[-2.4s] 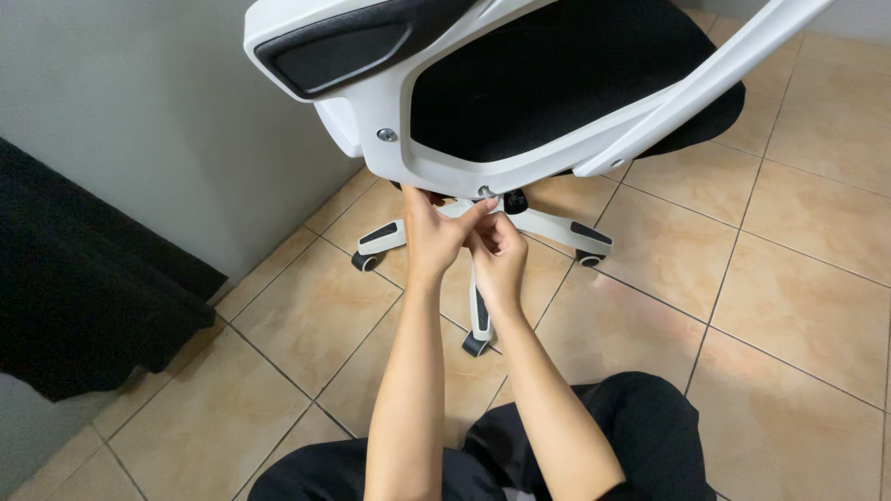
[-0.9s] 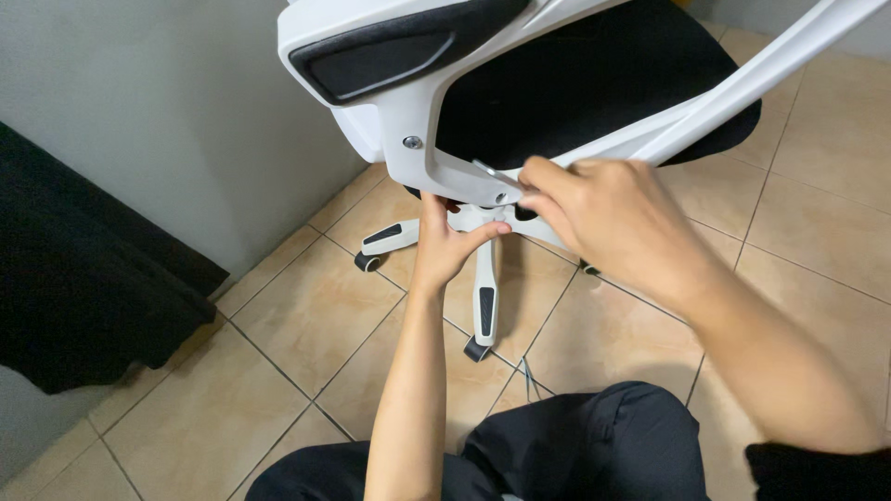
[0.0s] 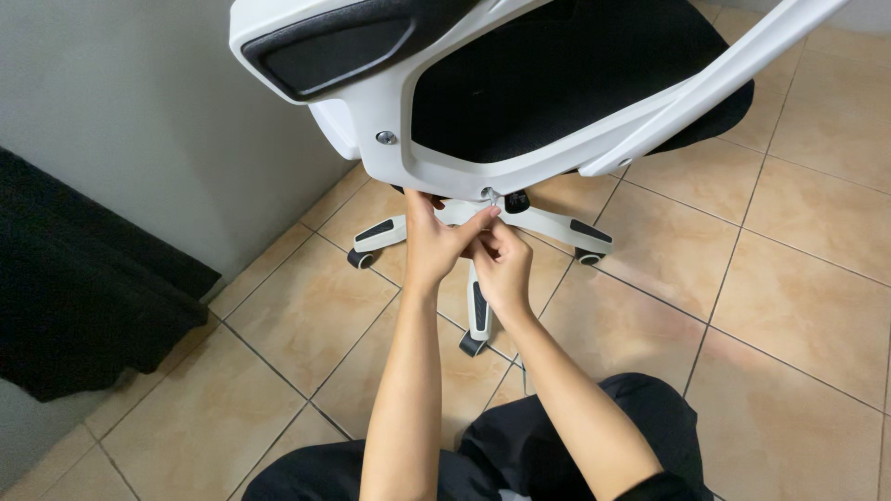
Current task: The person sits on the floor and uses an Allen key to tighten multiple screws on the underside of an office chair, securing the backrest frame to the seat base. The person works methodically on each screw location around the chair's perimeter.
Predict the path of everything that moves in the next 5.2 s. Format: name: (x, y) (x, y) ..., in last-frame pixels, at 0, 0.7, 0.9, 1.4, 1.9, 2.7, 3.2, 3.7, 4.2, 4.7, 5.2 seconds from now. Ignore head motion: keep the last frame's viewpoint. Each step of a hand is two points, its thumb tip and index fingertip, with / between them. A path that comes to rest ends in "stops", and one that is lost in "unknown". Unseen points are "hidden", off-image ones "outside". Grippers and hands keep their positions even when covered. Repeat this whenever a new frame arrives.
silver Allen key: (494, 207) (492, 205) (492, 205) (510, 201) (507, 209) (503, 223) (495, 208) (492, 204) (497, 206) (493, 202) (464, 214)
left hand: (494, 210)/(442, 173) (491, 209)/(443, 175) (492, 205)/(441, 174) (494, 207)/(439, 172) (488, 223)/(441, 171) (494, 229)/(431, 158) (495, 213)/(443, 173) (494, 209)/(445, 176) (493, 212)/(452, 179) (493, 206)/(439, 166) (478, 217)/(446, 178)
right hand: (470, 233)/(469, 217) (473, 228)/(470, 222) (478, 232)/(474, 226) (536, 203)/(537, 197) (470, 216)/(486, 207) (486, 249)/(489, 242) (474, 238)/(469, 231) (460, 236)/(459, 221) (454, 226)/(452, 216) (481, 227)/(483, 218) (476, 223)/(487, 211)

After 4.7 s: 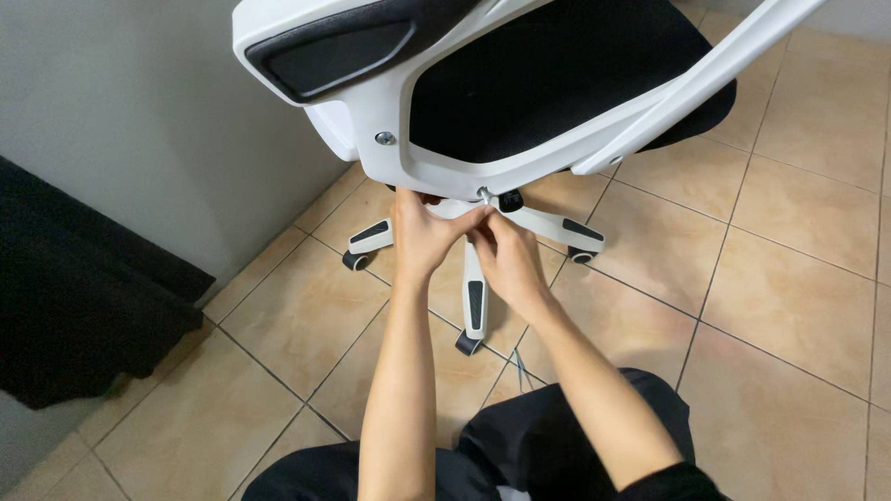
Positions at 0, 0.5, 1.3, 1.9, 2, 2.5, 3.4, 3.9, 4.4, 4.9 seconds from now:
silver Allen key: (487, 203) (459, 215) (374, 252) (486, 211) (486, 206) (490, 207) (511, 198) (485, 210) (512, 213) (540, 215)
left hand: (488, 208)/(433, 169) (473, 219)/(440, 181) (476, 205)/(454, 166) (493, 215)/(441, 178) (493, 211)/(441, 180) (494, 210)/(443, 181) (462, 193)/(446, 180) (416, 215)/(420, 212) (424, 212)/(424, 174) (435, 189)/(434, 160)
right hand: (475, 228)/(478, 219) (471, 224)/(481, 212) (453, 229)/(465, 230) (466, 240)/(465, 238) (466, 238)/(462, 230) (462, 234)/(465, 230) (542, 197)/(541, 192) (463, 207)/(459, 214) (417, 273)/(410, 271) (523, 237)/(519, 231)

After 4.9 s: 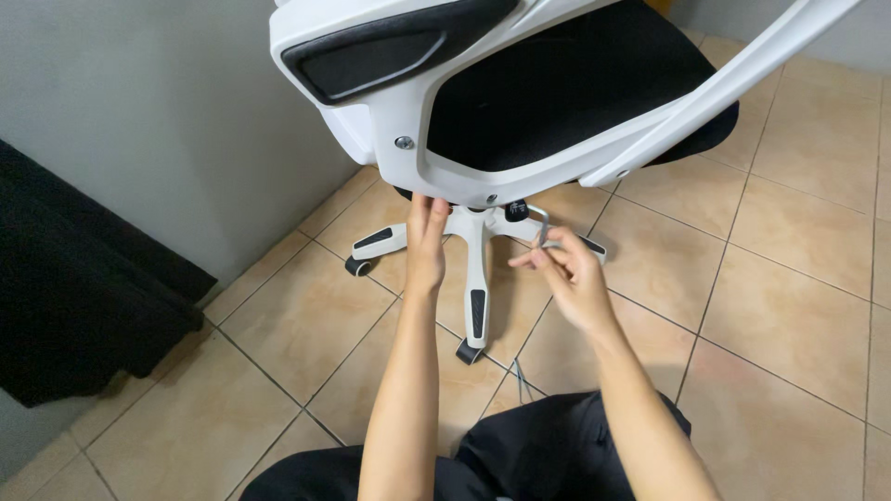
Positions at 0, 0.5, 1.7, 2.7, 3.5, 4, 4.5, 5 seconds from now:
silver Allen key: (542, 228) (488, 220) hidden hidden (503, 233) (482, 227) (497, 221) (507, 204)
left hand: (439, 200)/(439, 172) (502, 226)/(455, 189) (491, 228)/(455, 194) (515, 245)/(526, 209) (492, 244)/(460, 231) (483, 234)/(458, 215) (498, 231)/(493, 227) (455, 226)/(460, 223)
right hand: (525, 249)/(521, 243) (468, 247)/(469, 231) (486, 205)/(476, 196) (481, 258)/(489, 240) (485, 264)/(487, 259) (459, 251)/(460, 236) (498, 252)/(497, 247) (518, 186)/(522, 170)

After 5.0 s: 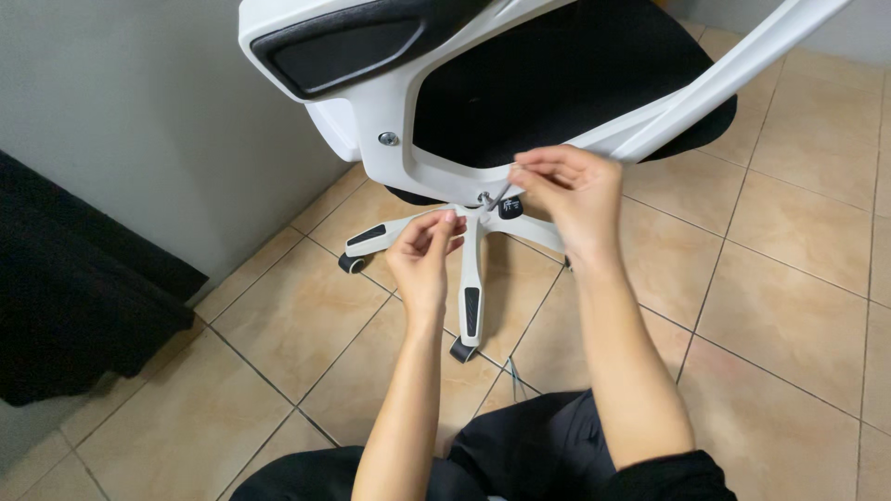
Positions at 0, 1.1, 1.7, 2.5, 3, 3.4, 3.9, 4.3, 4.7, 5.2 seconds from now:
silver Allen key: (500, 195) (518, 200) (488, 218) (465, 311) (508, 200) (504, 191) (590, 248) (595, 192) (592, 194) (601, 202)
white and black office chair: (514, 109) (514, 109) (514, 109) (514, 109) (511, 101) (557, 92) (584, 92) stops
left hand: (447, 217)/(452, 215) (448, 251)/(452, 246) (431, 290)/(439, 289) (478, 327)/(473, 313) (486, 229)/(482, 223) (481, 210)/(477, 205) (596, 267)/(608, 234) (630, 200)/(583, 125) (625, 192)/(582, 129) (616, 186)/(579, 135)
right hand: (511, 176)/(515, 159) (553, 191)/(563, 175) (456, 273)/(459, 265) (473, 311)/(475, 302) (519, 367)/(524, 344) (596, 367)/(607, 335) (603, 271)/(599, 265) (599, 212)/(589, 204) (580, 214)/(569, 201) (640, 185)/(645, 175)

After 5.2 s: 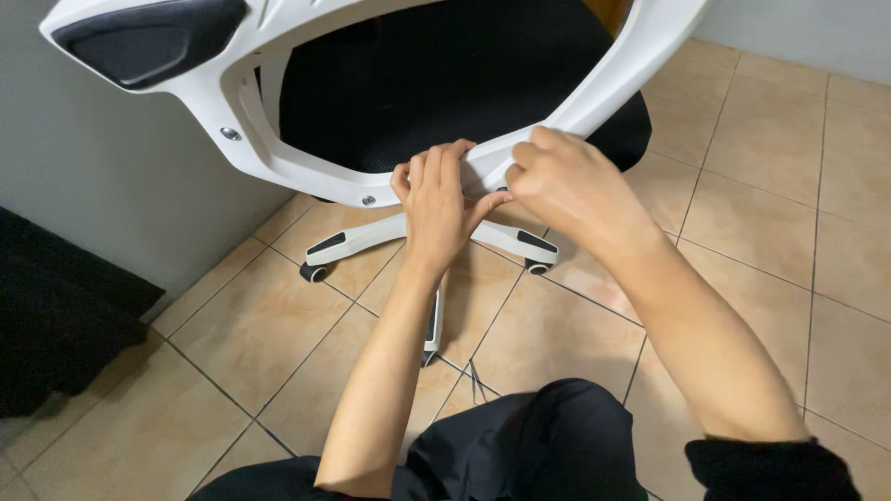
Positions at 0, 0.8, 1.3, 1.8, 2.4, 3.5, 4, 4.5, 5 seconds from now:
silver Allen key: (505, 209) (510, 225) (524, 221) (529, 223) (519, 224) (495, 193) (496, 198) (512, 225) (500, 205)
left hand: (506, 195)/(466, 146) (511, 247)/(478, 198) (521, 250)/(519, 232) (529, 252)/(508, 229) (516, 197)/(524, 206) (485, 177)/(499, 179) (489, 177)/(505, 177) unknown
right hand: (525, 193)/(529, 184) (513, 217)/(519, 206) (524, 194)/(524, 193) (539, 248)/(531, 241) (514, 236)/(519, 246) (494, 213)/(504, 233) (492, 206)/(494, 235) (519, 218)/(533, 242) (508, 219)/(517, 246)

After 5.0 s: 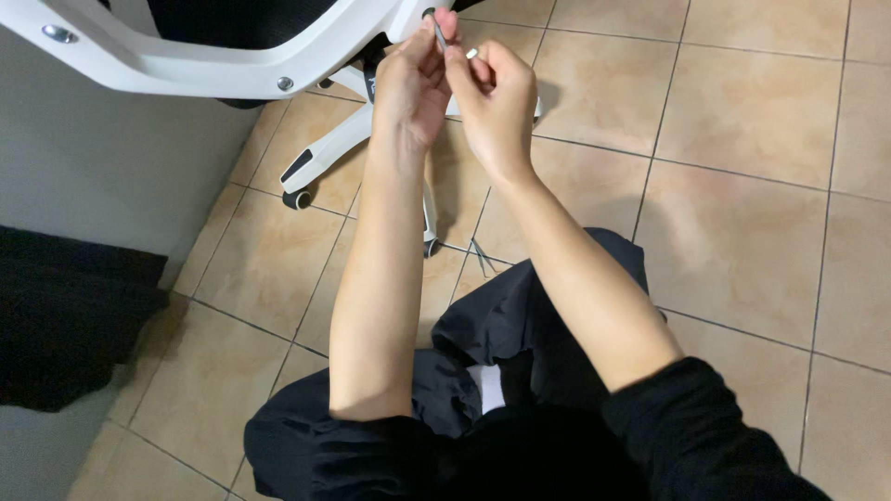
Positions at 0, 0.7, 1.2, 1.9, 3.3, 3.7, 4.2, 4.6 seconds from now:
silver Allen key: (443, 42) (438, 52) (436, 34) (423, 237) (387, 119) (297, 81) (330, 29) outside
white and black office chair: (313, 25) (313, 25) (313, 25) outside outside outside outside outside
left hand: (424, 22)/(445, 15) (417, 26)/(437, 19) (424, 23)/(446, 25) (168, 69)/(148, 52) outside outside (250, 41)/outside (338, 29)/(270, 2)
right hand: (450, 52)/(470, 83) (430, 78)/(454, 94) (453, 51)/(455, 50) (442, 253)/(439, 258) (395, 152)/(391, 168) (314, 119)/(316, 131) (350, 68)/(350, 83) (425, 28)/(416, 49)

